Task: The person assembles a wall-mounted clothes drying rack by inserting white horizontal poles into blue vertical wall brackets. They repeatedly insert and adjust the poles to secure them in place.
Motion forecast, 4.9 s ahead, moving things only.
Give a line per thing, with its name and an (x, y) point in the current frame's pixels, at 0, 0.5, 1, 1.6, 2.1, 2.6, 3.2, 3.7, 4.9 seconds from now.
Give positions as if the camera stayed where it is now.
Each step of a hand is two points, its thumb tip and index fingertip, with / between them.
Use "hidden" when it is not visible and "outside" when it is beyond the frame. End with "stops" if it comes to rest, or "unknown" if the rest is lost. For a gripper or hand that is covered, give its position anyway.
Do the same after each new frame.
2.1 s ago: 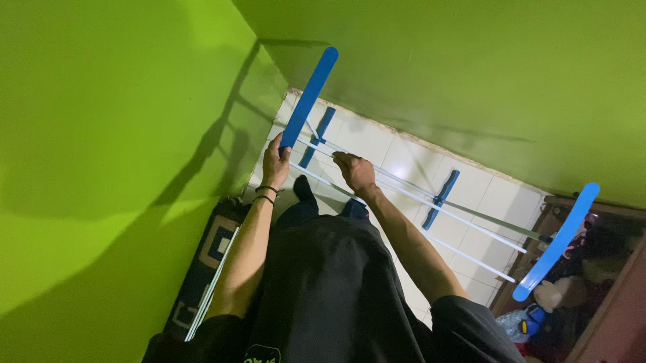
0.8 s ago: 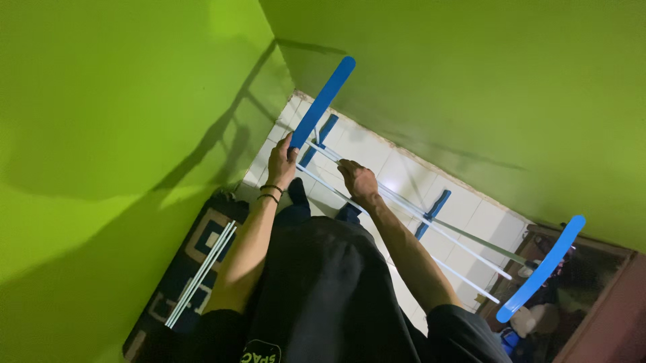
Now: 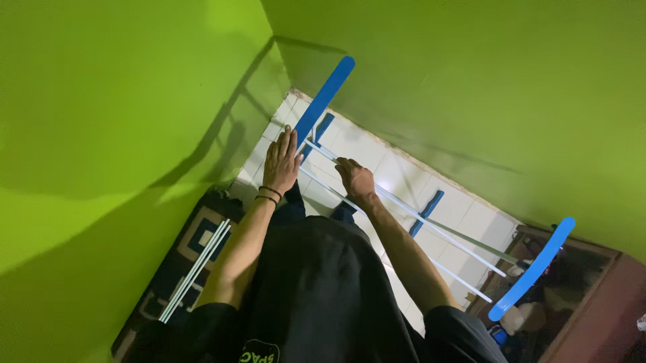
right hand: (337, 167)/(338, 160) (338, 165)/(339, 176) (336, 167)/(339, 162) (337, 166)/(340, 161) (337, 159)/(337, 172) (340, 169)/(343, 163) (341, 167)/(341, 176) (340, 170)/(342, 164) (337, 163)/(342, 175)

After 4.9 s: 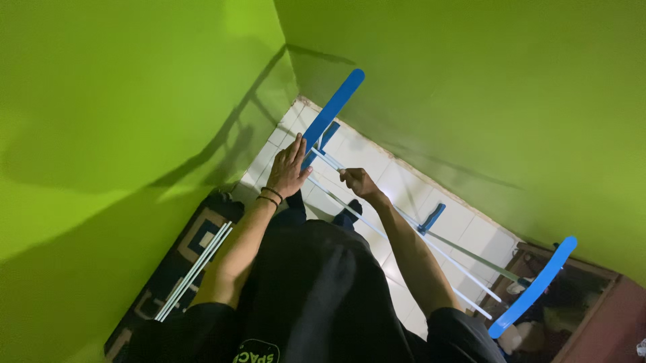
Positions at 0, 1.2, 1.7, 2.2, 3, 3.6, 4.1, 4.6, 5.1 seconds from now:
right hand: (340, 169)/(344, 182) (338, 174)/(340, 170) (336, 165)/(337, 178) (336, 174)/(338, 169) (336, 165)/(336, 169) (335, 173)/(338, 171) (337, 173)/(339, 167) (338, 168)/(338, 174) (338, 172)/(339, 167)

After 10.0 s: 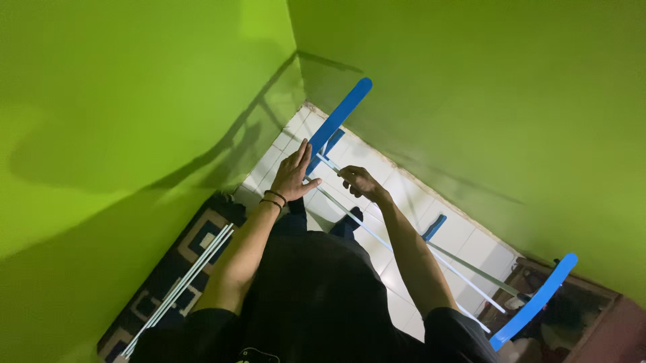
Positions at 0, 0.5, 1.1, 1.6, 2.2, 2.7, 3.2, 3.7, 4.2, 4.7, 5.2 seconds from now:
white pole: (411, 233) (407, 228) (402, 224) (381, 219) (362, 215) (349, 214) (353, 218) (359, 218) (361, 210) (366, 206) (365, 216)
curved blue bracket: (334, 122) (330, 121) (322, 118) (296, 116) (274, 113) (263, 124) stops
curved blue bracket: (539, 302) (539, 302) (539, 302) (539, 302) (539, 302) (539, 302) (539, 302) (539, 302) (539, 302) (539, 302) (530, 280)
left hand: (319, 180)/(307, 145) (305, 167)/(306, 140) (296, 164)/(296, 138) (271, 162)/(269, 137) (254, 162)/(249, 137) (289, 169)/(295, 152) (297, 176)/(295, 166) (303, 178)/(297, 181) (367, 220)/(373, 213) (387, 221)/(385, 218) (406, 244)/(403, 240)
right hand: (342, 172)/(341, 178) (341, 179)/(339, 175) (332, 175)/(332, 171) (310, 172)/(310, 167) (289, 170)/(290, 163) (289, 171)/(289, 160) (302, 183)/(298, 166) (364, 219)/(366, 216) (376, 217)/(377, 211) (481, 262)/(494, 252) (487, 287)/(492, 281)

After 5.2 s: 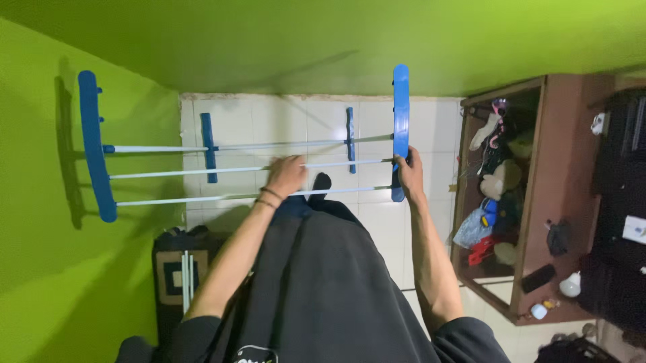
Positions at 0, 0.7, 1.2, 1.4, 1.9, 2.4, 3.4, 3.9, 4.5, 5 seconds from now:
left hand: (305, 167)/(303, 165) (390, 166)/(394, 157) (390, 164)/(393, 155) (390, 164)/(393, 156) (391, 162)/(395, 156) (390, 165)/(392, 156) (389, 165)/(383, 162) (389, 167)/(385, 164) (389, 167)/(384, 163) (394, 167)/(396, 158)
right hand: (398, 154)/(402, 145) (391, 171)/(405, 146) (392, 169)/(395, 150) (392, 169)/(394, 153) stops

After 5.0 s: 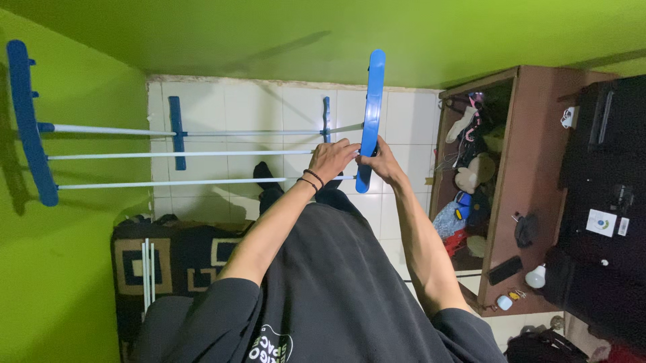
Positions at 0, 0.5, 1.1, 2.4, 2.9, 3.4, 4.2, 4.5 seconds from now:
curved blue bracket: (371, 121) (370, 123) (368, 123) (367, 122) (355, 122) (361, 121) stops
left hand: (356, 155)/(358, 146) (352, 155)/(354, 152) (354, 156)/(352, 151) (349, 155)/(346, 153) (347, 158)/(345, 157) (350, 155)/(347, 154) (349, 155)/(346, 154) (348, 155)/(340, 156)

